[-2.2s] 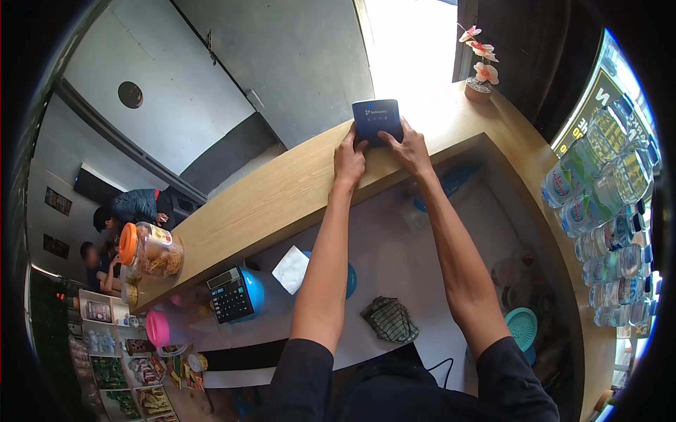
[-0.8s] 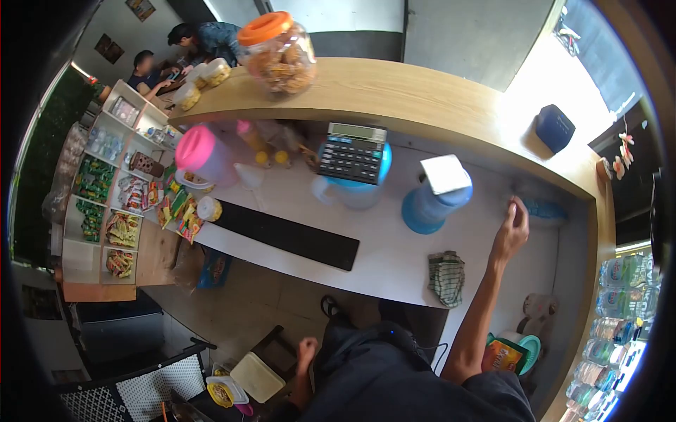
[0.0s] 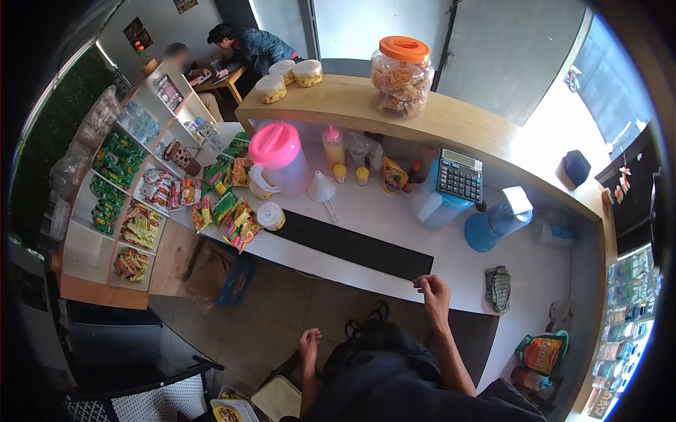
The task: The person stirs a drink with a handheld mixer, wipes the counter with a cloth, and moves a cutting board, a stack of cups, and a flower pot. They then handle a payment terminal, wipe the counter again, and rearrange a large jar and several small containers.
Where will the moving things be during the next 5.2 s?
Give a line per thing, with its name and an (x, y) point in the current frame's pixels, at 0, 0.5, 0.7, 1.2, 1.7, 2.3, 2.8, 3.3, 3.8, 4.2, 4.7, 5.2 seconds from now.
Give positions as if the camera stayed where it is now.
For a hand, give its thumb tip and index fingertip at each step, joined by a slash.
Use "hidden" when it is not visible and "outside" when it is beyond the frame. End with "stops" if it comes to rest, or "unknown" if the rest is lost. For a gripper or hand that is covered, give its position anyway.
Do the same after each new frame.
large clear jar with orange lid: (401, 78) (401, 78) (401, 78) (403, 72) (406, 74) (377, 187) (380, 205) (385, 202) stops
left hand: (313, 329)/(317, 329) (349, 189)/(346, 183) (370, 118)/(355, 97) (389, 99)/(385, 62) (385, 107)/(381, 60) (358, 222)/(355, 160) (364, 233)/(367, 184) (373, 229)/(373, 185) (334, 222)/(331, 208) (264, 132)/(256, 124) (271, 103)/(264, 83) (262, 111)/(254, 90)
right hand: (424, 278)/(419, 280) (416, 189)/(419, 184) (408, 127)/(431, 110) (393, 97)/(430, 74) (391, 107)/(434, 77) (361, 221)/(412, 182) (367, 235)/(405, 205) (373, 231)/(411, 203) (355, 253)/(366, 240) (305, 149)/(316, 135) (269, 100)/(287, 79) (263, 108)/(275, 86)

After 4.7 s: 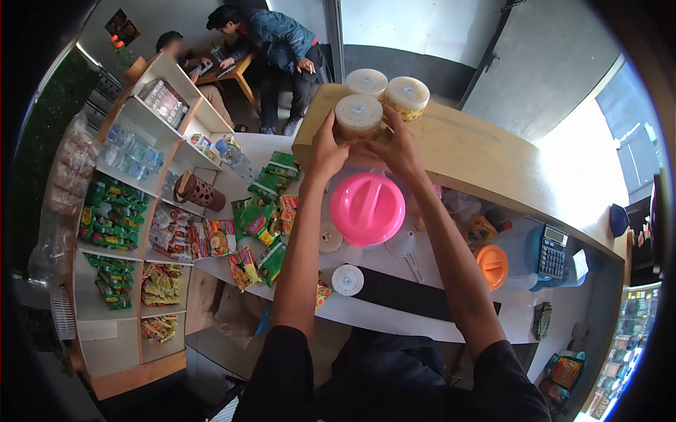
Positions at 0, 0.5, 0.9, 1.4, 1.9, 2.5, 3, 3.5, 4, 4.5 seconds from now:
small round container with white lid: (358, 117) (362, 139) (391, 232) (392, 288) (387, 286) stops
small round container with white lid: (407, 98) (407, 98) (407, 98) (407, 98) (407, 98) (407, 98) (407, 97) (419, 108) (436, 235) (395, 286)
left hand: (358, 141)/(341, 106) (357, 163)/(340, 124) (377, 266)/(359, 222) (390, 305)/(379, 282) (383, 303)/(372, 280) (419, 171)/(405, 147) (409, 110)/(385, 92) (418, 124)/(402, 105) (429, 261)/(414, 232) (391, 304)/(377, 285)
right hand: (360, 142)/(383, 107) (363, 163)/(380, 126) (389, 272)/(420, 221) (395, 310)/(409, 280) (389, 307)/(403, 278) (434, 184)/(450, 163) (405, 114)/(428, 87) (415, 125)/(438, 100) (425, 261)/(463, 224) (392, 304)/(413, 276)

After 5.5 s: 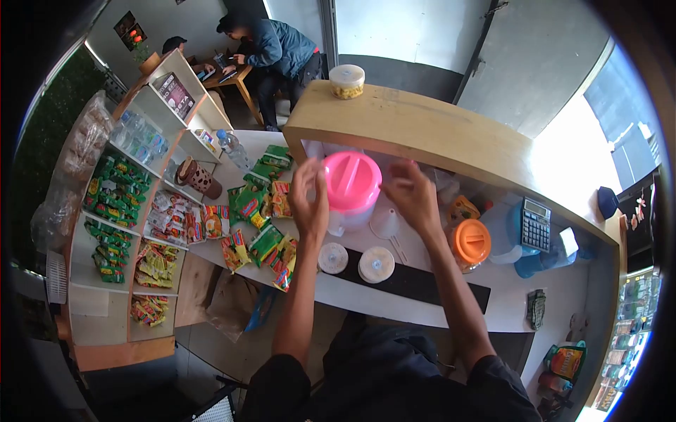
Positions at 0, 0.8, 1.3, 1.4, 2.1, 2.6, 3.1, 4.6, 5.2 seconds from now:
small round container with white lid: (346, 81) (346, 79) (342, 84) (340, 89) (378, 239) (334, 262) (329, 257) stops
left hand: (322, 173)/(313, 159) (344, 82)/(333, 74) (341, 95)/(328, 78) (340, 102)/(324, 81) (376, 261)/(358, 226) (337, 281)/(316, 253) (333, 273)/(314, 248) (541, 312)/(540, 308) (539, 307)/(537, 298)
right hand: (381, 188)/(393, 169) (341, 89)/(363, 71) (336, 100)/(360, 74) (334, 107)/(358, 77) (370, 262)/(399, 225) (333, 284)/(351, 248) (329, 274)/(344, 242) (542, 332)/(549, 329) (533, 316)/(545, 314)

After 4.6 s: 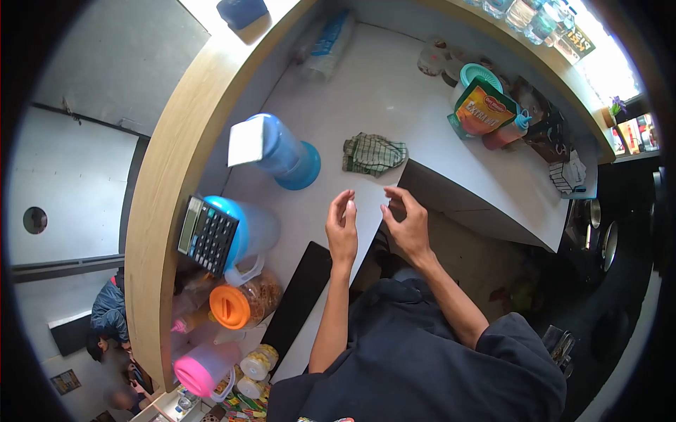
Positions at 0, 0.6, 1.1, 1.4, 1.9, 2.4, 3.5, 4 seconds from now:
green checkered cloth: (374, 154) (375, 150) (368, 149) (318, 139) (154, 129) (150, 199) (148, 246) (162, 132)
left hand: (349, 201)/(349, 191) (366, 157)/(354, 152) (368, 154)/(356, 148) (324, 169)/(302, 153) (310, 306)/(304, 300) (338, 338)/(337, 337) (304, 376)/(309, 359) (305, 376)/(310, 359)
right hand: (384, 207)/(388, 188) (376, 167)/(382, 144) (373, 165)/(377, 142) (316, 176)/(313, 137) (171, 138)/(148, 122) (154, 222)/(138, 206) (159, 262)/(138, 255) (158, 151)/(147, 132)

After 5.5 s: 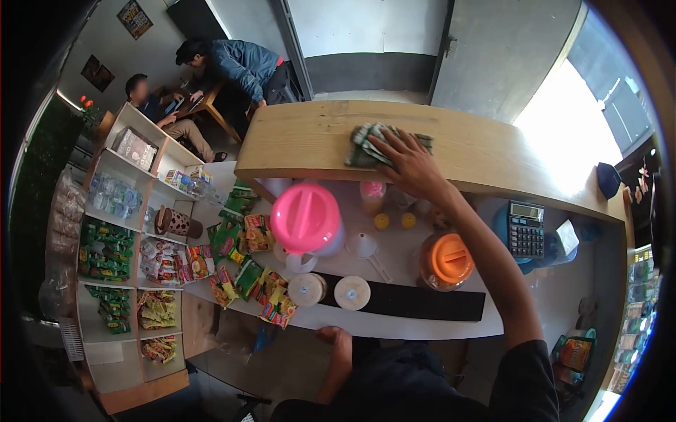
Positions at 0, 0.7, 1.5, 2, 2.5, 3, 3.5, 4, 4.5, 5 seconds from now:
green checkered cloth: (384, 147) (310, 127) (269, 121) (326, 124) (269, 141) (456, 130) (455, 126) (502, 148) (563, 156) (531, 159)
left hand: (316, 336)/(323, 328) (312, 331)/(314, 333) (307, 333)/(316, 333) (312, 333)/(314, 335) (310, 330)/(309, 335) (309, 332)/(307, 335) (307, 331)/(308, 332) (301, 323)/(301, 326) (348, 330)/(350, 332) (360, 354)/(363, 358)
right hand: (380, 165)/(374, 134) (307, 145)/(303, 117) (265, 134)/(262, 113) (325, 139)/(322, 113) (269, 158)/(262, 133) (448, 141)/(456, 118) (445, 140)/(454, 116) (492, 157)/(498, 135) (555, 157)/(562, 146) (525, 169)/(526, 145)

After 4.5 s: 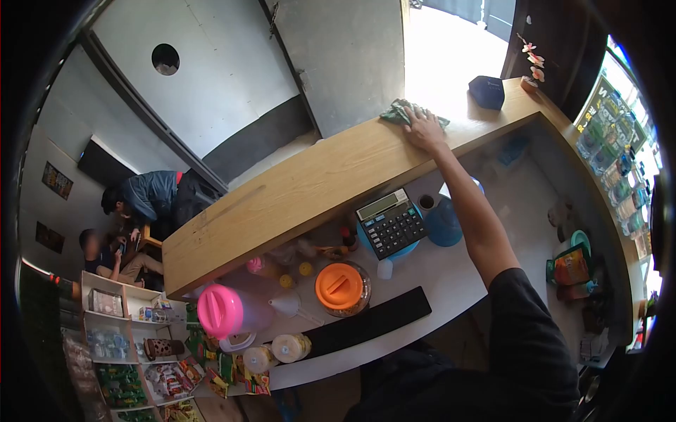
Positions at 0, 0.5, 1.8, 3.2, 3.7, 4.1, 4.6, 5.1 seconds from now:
green checkered cloth: (411, 115) (367, 150) (288, 175) (167, 288) (194, 342) (380, 336) (402, 315) (398, 316)
left hand: (326, 374)/(330, 374) (350, 389)/(357, 390) (347, 407)/(350, 405) (312, 411)/(317, 409) (312, 404)/(315, 401) (328, 388)/(330, 387) (344, 380)/(345, 378) (332, 382)/(334, 379)
right hand: (401, 124)/(406, 106) (365, 165)/(355, 142) (287, 190)/(280, 167) (168, 298)/(161, 286) (197, 341)/(195, 332) (380, 347)/(383, 330) (407, 326)/(394, 311) (395, 338)/(389, 312)

